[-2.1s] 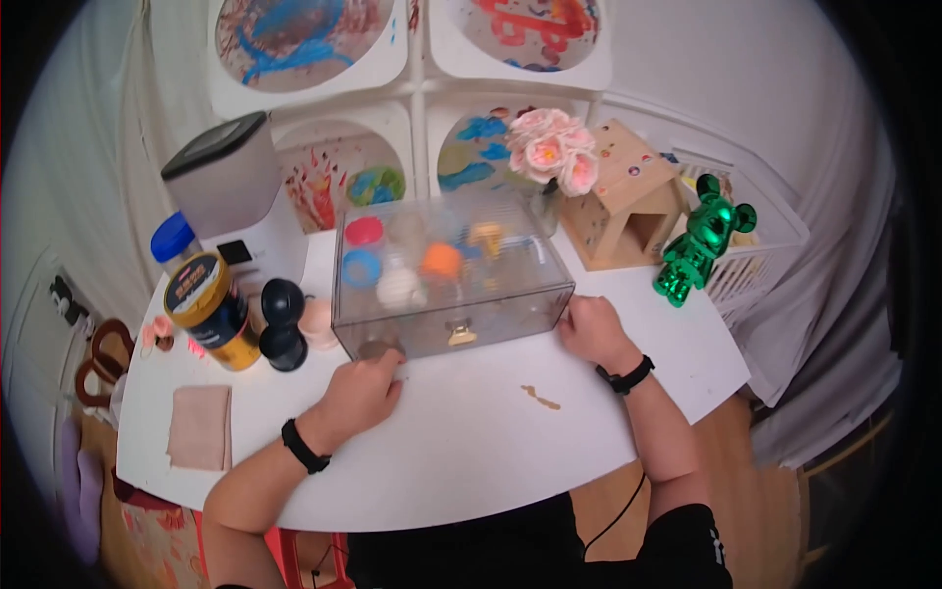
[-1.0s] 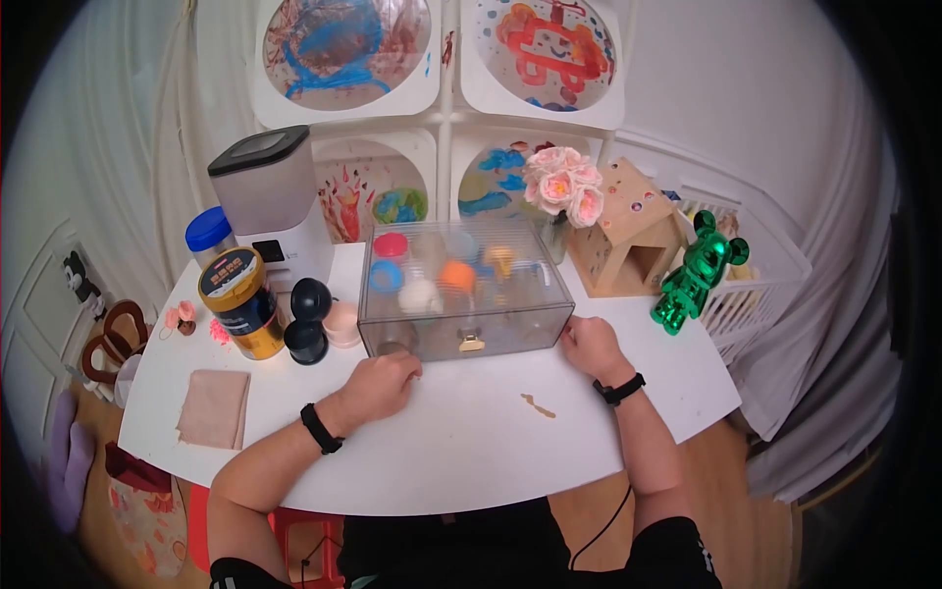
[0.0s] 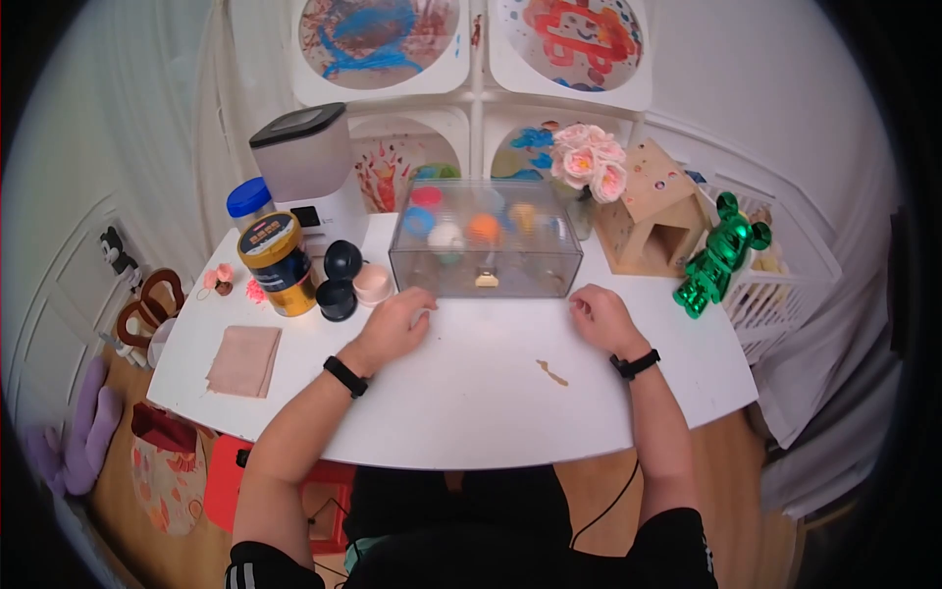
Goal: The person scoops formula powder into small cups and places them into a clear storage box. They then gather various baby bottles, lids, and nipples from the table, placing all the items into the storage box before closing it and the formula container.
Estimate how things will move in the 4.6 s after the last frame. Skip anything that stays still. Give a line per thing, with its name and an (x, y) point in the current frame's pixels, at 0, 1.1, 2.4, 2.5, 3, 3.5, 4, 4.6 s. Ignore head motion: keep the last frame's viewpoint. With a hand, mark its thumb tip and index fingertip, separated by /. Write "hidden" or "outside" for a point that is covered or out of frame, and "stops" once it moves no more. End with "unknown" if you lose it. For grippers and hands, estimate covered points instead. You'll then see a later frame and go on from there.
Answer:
left hand: (422, 318)/(431, 305) (440, 338)/(431, 340) (288, 258)/(274, 206) (291, 254)/(273, 205) (297, 256)/(272, 207) (298, 255)/(271, 209) (291, 253)/(273, 212) (262, 185)/(256, 192)
right hand: (573, 311)/(575, 304) (568, 323)/(584, 327) (568, 321)/(566, 317) (567, 319)/(566, 316) (451, 318)/(458, 306) (276, 288)/(303, 255) (276, 282)/(303, 255) (277, 281)/(308, 247)

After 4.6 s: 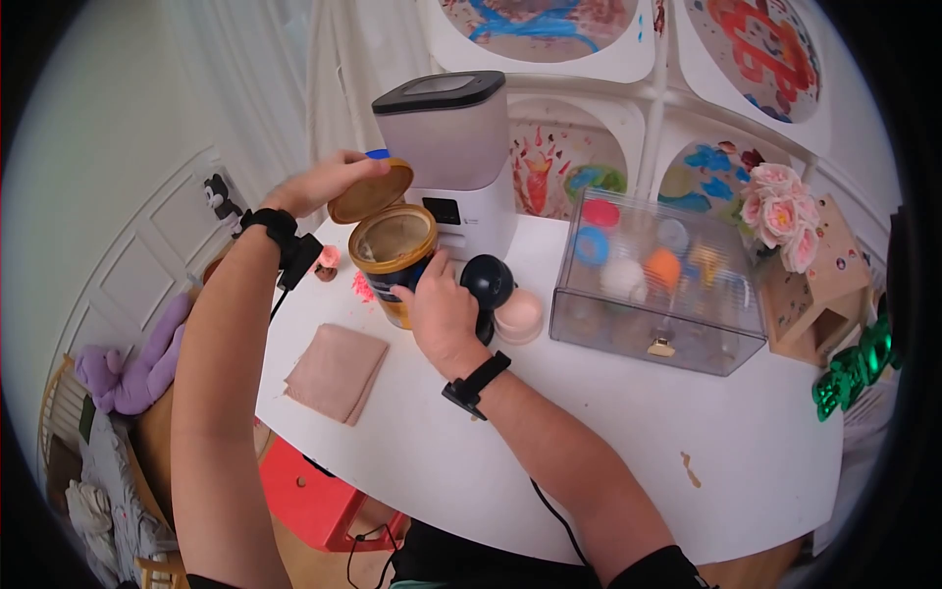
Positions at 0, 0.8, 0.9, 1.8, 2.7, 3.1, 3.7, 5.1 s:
black dome cap: (486, 280) (486, 280) (486, 280) (486, 282) (617, 198) (691, 244) (696, 251) (690, 255)
left hand: (387, 166)/(378, 171) (349, 150)/(334, 163) (347, 157)/(329, 167) (457, 320)/(484, 263) (644, 236)/(610, 177) (719, 271)/(672, 220) (720, 295)/(679, 230) (400, 273)/(379, 233)
right hand: (394, 292)/(442, 254) (393, 290)/(443, 253) (394, 289)/(441, 251) (631, 384)/(635, 387) (622, 397)/(627, 397) stops

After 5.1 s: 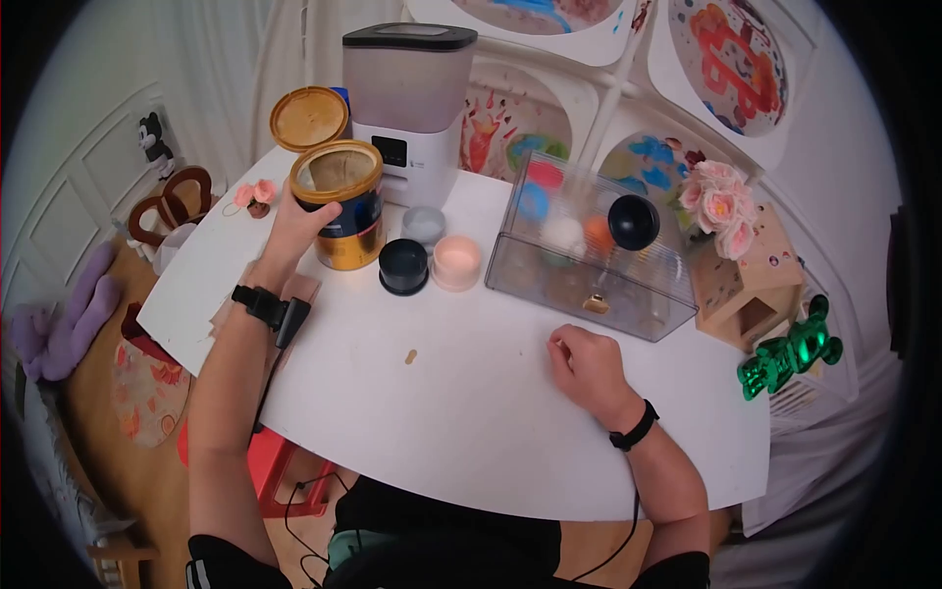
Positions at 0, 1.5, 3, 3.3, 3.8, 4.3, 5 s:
gold and navy formula can with hinged lid: (343, 209) (342, 224) (362, 255) stops
gray, black and pink three-cup formula dispenser: (427, 255) (433, 313) (497, 350) stops
left hand: (343, 205)/(324, 165) (339, 246)/(334, 177) (346, 296)/(370, 195) stops
right hand: (556, 345)/(559, 347) (438, 318)/(450, 321) (390, 237)/(390, 230) (388, 237)/(385, 231) (383, 229)/(385, 220) (369, 231)/(371, 239) (399, 193)/(400, 206)

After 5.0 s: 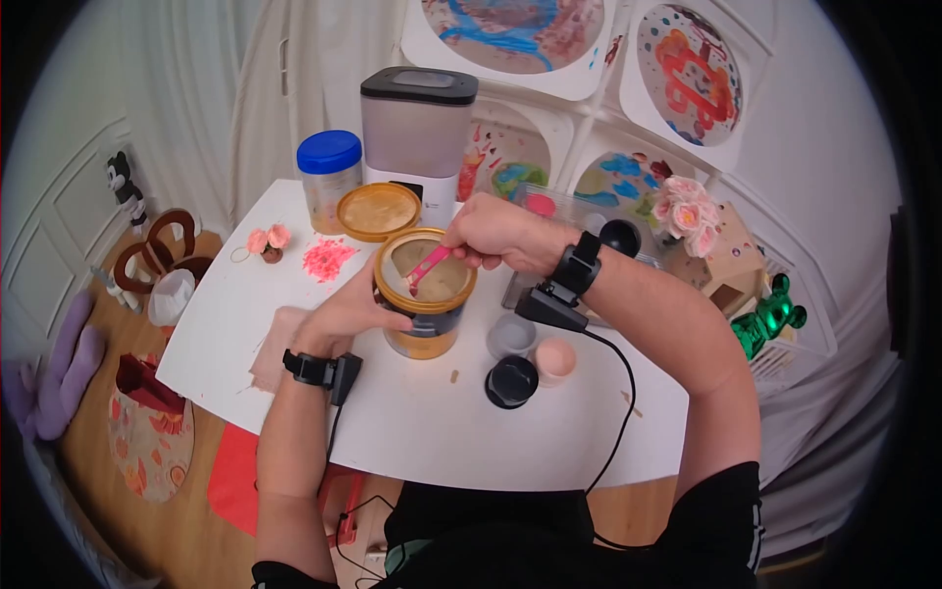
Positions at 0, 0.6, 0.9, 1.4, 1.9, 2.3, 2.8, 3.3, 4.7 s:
pink measuring scoop: (430, 264) (456, 256) (460, 260) (474, 248) (541, 306) (532, 324) (528, 332) (529, 333) (500, 261)
right hand: (445, 241)/(451, 254) (482, 234)/(487, 246) (487, 242)/(490, 251) (507, 233)/(513, 246) (570, 293)/(570, 307) (558, 321)/(553, 324) (556, 342)/(554, 338) (555, 342)/(554, 340) (541, 255)/(539, 262)

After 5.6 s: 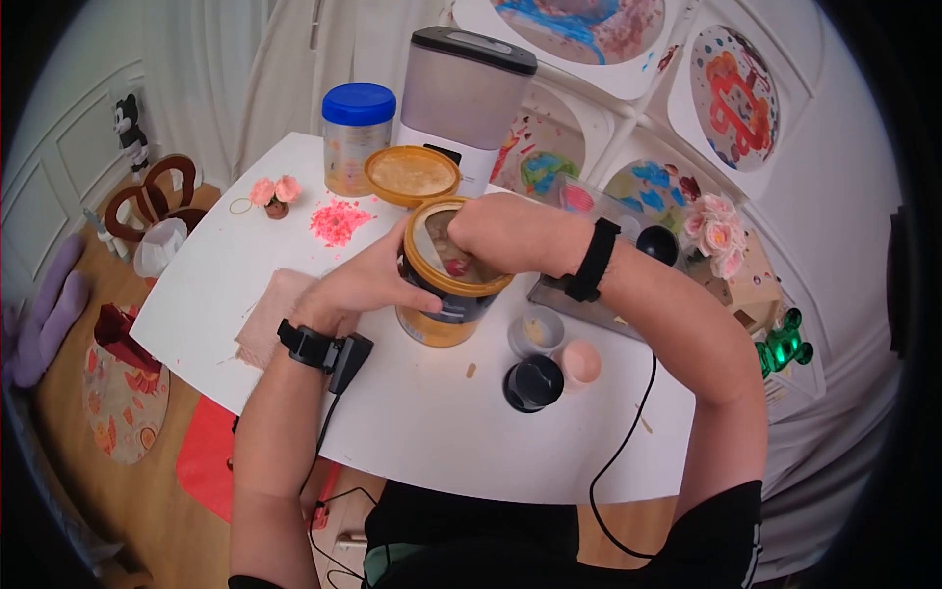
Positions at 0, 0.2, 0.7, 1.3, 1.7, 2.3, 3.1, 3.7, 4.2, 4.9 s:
pink measuring scoop: (458, 265) (465, 270) (466, 272) (467, 237) (480, 238) (503, 242) (589, 279) (568, 325) (561, 330) (556, 325)
right hand: (479, 251)/(479, 245) (481, 260)/(478, 253) (465, 261)/(463, 277) (486, 215)/(478, 232) (508, 216)/(507, 233) (533, 225)/(533, 240) (611, 268)/(609, 284) (590, 323)/(585, 320) (584, 338)/(581, 329) (586, 337)/(582, 331)

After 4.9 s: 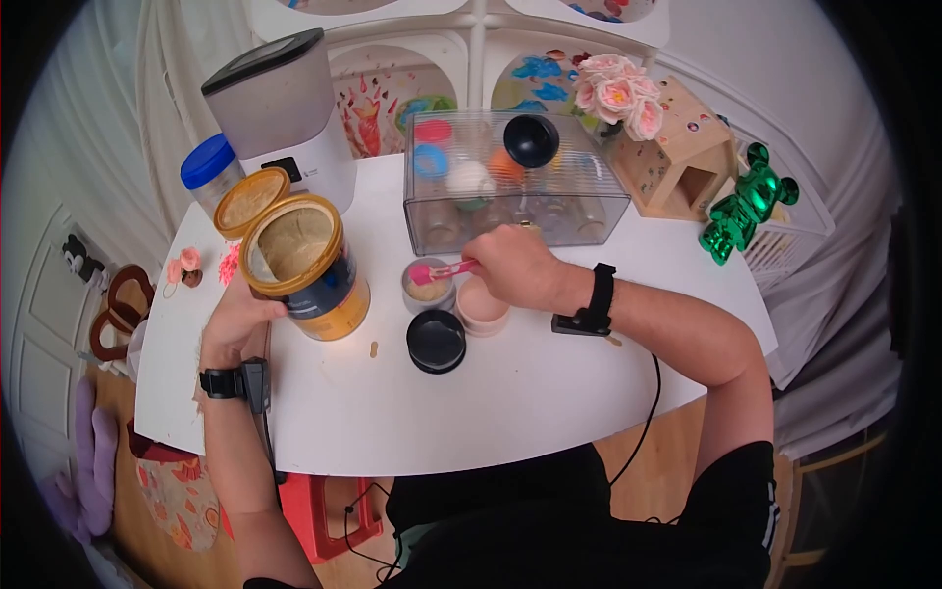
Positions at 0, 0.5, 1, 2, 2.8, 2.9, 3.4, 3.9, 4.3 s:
gold and navy formula can with hinged lid: (306, 269) (307, 270) (301, 275) (287, 282) (293, 279) stops
pink measuring scoop: (445, 271) (444, 257) (396, 203) hidden (279, 243) (280, 244) (288, 238) (299, 225) (327, 220)
right hand: (482, 270)/(478, 265) (480, 260)/(475, 256) (439, 202)/(435, 203) (296, 261)/(304, 269) (274, 229)/(282, 243) (276, 225)/(284, 239) (292, 217)/(297, 228) (309, 197)/(319, 211) (343, 192)/(348, 208)

